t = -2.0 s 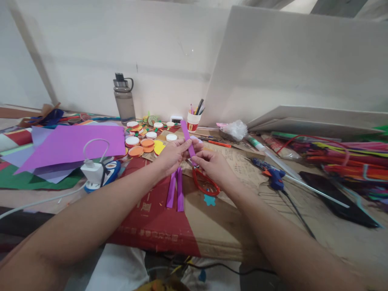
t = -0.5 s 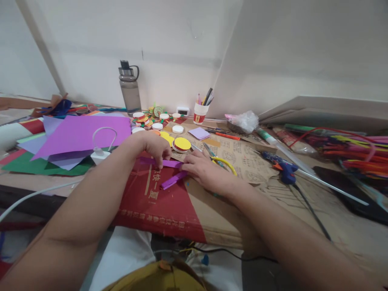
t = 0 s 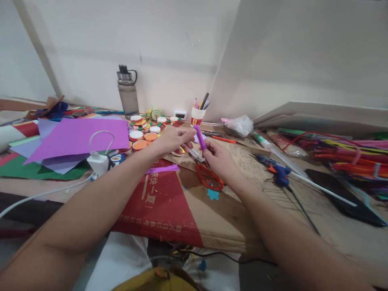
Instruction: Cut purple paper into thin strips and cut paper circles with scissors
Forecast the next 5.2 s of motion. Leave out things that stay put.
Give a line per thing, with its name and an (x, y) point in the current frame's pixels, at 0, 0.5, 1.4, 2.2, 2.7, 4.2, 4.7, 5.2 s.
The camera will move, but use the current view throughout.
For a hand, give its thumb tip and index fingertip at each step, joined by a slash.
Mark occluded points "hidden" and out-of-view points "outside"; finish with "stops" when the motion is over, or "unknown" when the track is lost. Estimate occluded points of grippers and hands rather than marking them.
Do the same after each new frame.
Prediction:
scissors with red and yellow handles: (205, 171) (205, 171) (205, 171) (205, 171) (205, 171) hidden (215, 140) (211, 152)
purple paper strip: (200, 138) (199, 143) (196, 142) (196, 133) (195, 139) (181, 127) (174, 118) (168, 113)
purple paper strip: (201, 141) (201, 145) (197, 144) (198, 137) (219, 143) (220, 152) hidden hidden
left hand: (199, 135)/(195, 144) (203, 141)/(200, 143) (196, 142)/(199, 141) (201, 138)/(195, 140) (197, 137)/(193, 135) (185, 123)/(180, 124) (178, 118)/(174, 119) (173, 117)/(168, 115)
right hand: (203, 150)/(198, 152) (200, 143)/(202, 147) (200, 146)/(197, 152) (198, 146)/(200, 149) (223, 148)/(224, 149) unknown

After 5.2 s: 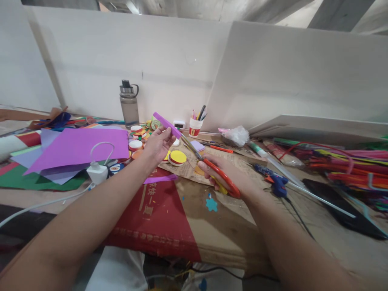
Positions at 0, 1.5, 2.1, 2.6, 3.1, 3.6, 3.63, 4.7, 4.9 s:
purple paper strip: (168, 125) (174, 129) stops
left hand: (172, 128)/(168, 127) (180, 133)/(174, 131) (178, 133)/(173, 131) (179, 132)/(173, 131) (179, 133)/(173, 131) (180, 132)/(173, 131) (180, 132)/(173, 131) (183, 133)/(176, 131) (183, 133)/(176, 132)

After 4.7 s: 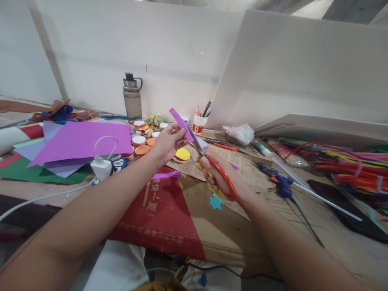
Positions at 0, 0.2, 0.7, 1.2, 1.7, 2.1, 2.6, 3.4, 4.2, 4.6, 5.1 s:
purple paper strip: (182, 125) (182, 125) (181, 125) (184, 129) (186, 129) (186, 129) (188, 129) (186, 135) (189, 136) stops
left hand: (189, 129)/(181, 127) (189, 129)/(181, 127) (182, 124)/(178, 124) (188, 128)/(184, 125) (188, 127)/(184, 125) (188, 129)/(185, 126) (190, 130)/(188, 127) (187, 128)/(184, 127) (190, 128)/(186, 128) stops
right hand: (198, 157)/(202, 166) (197, 157)/(203, 166) (194, 162)/(201, 168) (194, 159)/(197, 163) (195, 160)/(193, 161) (194, 160)/(196, 164) (193, 160)/(195, 161) (191, 165)/(195, 166) (194, 158)/(194, 166) (194, 158)/(195, 167) (194, 158)/(196, 169)

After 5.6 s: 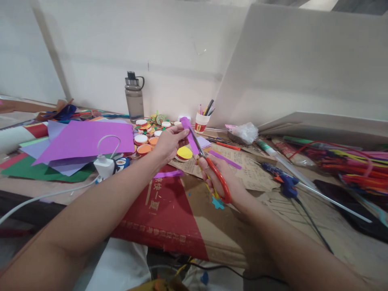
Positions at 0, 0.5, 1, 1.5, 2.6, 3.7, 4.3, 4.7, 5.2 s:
purple paper strip: (190, 136) (190, 137) (190, 141) (194, 141) (193, 143) (193, 143) (197, 146) stops
right hand: (195, 158)/(198, 168) (194, 161)/(199, 169) (195, 161)/(200, 169) (196, 158)/(200, 166) (196, 159)/(201, 168) (202, 170)/(199, 167) (201, 165)/(201, 164) (197, 163)/(200, 167) (196, 162)/(197, 166)

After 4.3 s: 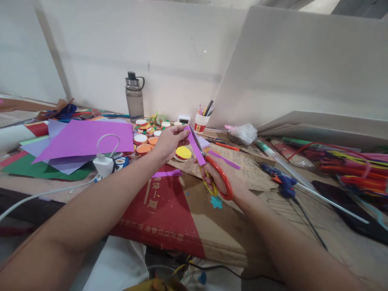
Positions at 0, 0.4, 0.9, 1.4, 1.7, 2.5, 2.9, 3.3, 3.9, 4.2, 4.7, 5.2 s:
scissors with red and yellow handles: (207, 161) (206, 161) (206, 161) (207, 162) (208, 163) (215, 160) (218, 159) (223, 158) (226, 150) (224, 147) (216, 155) (212, 161)
purple paper strip: (195, 145) (195, 146) (195, 146) (195, 146) (195, 146) (173, 181) (179, 196) stops
purple paper strip: (224, 160) (224, 160) (224, 160) (224, 160) (224, 160) (224, 160) (203, 170) (206, 160) (213, 142) (209, 143) (181, 121) (179, 121)
left hand: (193, 130)/(191, 130) (193, 130)/(192, 128) (191, 131)/(193, 128) (191, 133)/(193, 129) (192, 133)/(192, 130) (191, 168)/(192, 164) (202, 171)/(205, 171) (200, 168)/(204, 173) (213, 160)/(212, 161) (209, 146)/(204, 148) (188, 126)/(181, 128) (185, 124)/(180, 127)

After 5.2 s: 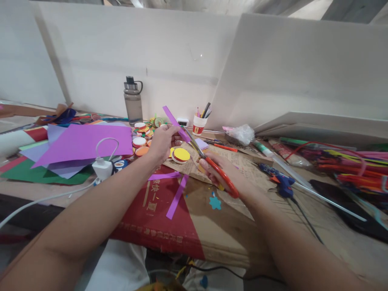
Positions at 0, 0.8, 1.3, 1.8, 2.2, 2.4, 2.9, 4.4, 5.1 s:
purple paper strip: (176, 124) (176, 124) (177, 123) (177, 123) (181, 125) (181, 126) (184, 128) (187, 134) (187, 134)
left hand: (182, 127)/(178, 130) (184, 127)/(179, 131) (184, 127)/(180, 131) (184, 127)/(181, 132) (186, 129)/(183, 133) (186, 129)/(184, 133) (187, 131)/(186, 135) stops

